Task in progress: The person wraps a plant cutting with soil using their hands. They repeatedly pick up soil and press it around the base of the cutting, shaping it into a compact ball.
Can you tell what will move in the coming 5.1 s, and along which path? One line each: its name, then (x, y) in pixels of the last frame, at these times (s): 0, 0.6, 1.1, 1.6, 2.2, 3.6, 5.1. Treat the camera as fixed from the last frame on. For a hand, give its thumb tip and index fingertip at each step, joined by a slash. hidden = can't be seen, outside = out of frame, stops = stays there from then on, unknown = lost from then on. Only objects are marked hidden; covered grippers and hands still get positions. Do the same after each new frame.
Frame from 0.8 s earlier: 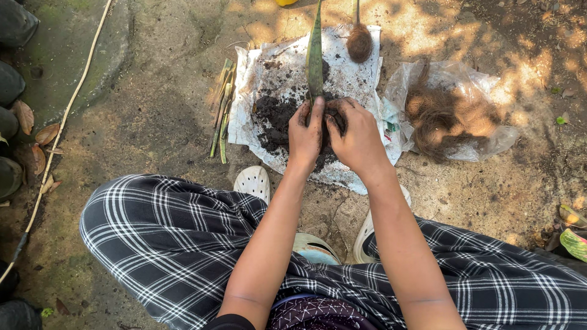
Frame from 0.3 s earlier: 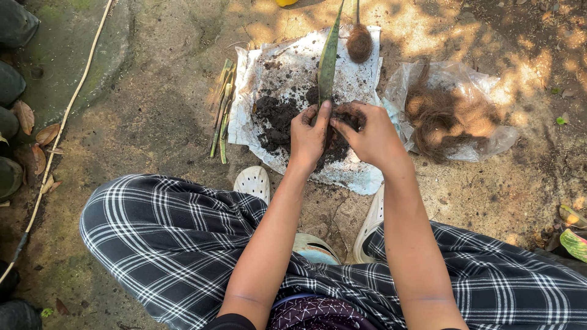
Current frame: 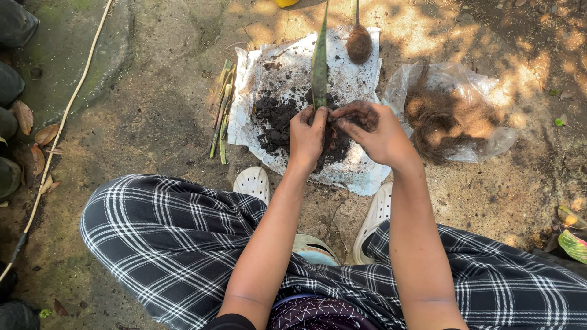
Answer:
green snake plant cutting with soil ball: (319, 84) (312, 85) (315, 85) (307, 82) (302, 85) (275, 96) (335, 82)
dark clump of soil: (358, 120) (349, 122) (352, 122) (362, 125) (356, 108) (338, 130) hidden
left hand: (324, 108)/(331, 116) (318, 110)/(324, 114) (303, 106)/(325, 110) (312, 102)/(325, 106) (326, 109)/(324, 104) (297, 107)/(308, 101) (332, 108)/(338, 97)
right hand: (340, 125)/(335, 116) (332, 128)/(332, 116) (333, 129)/(334, 114) (345, 131)/(346, 124) (357, 116)/(355, 94) (322, 127)/(317, 111) (355, 106)/(332, 111)

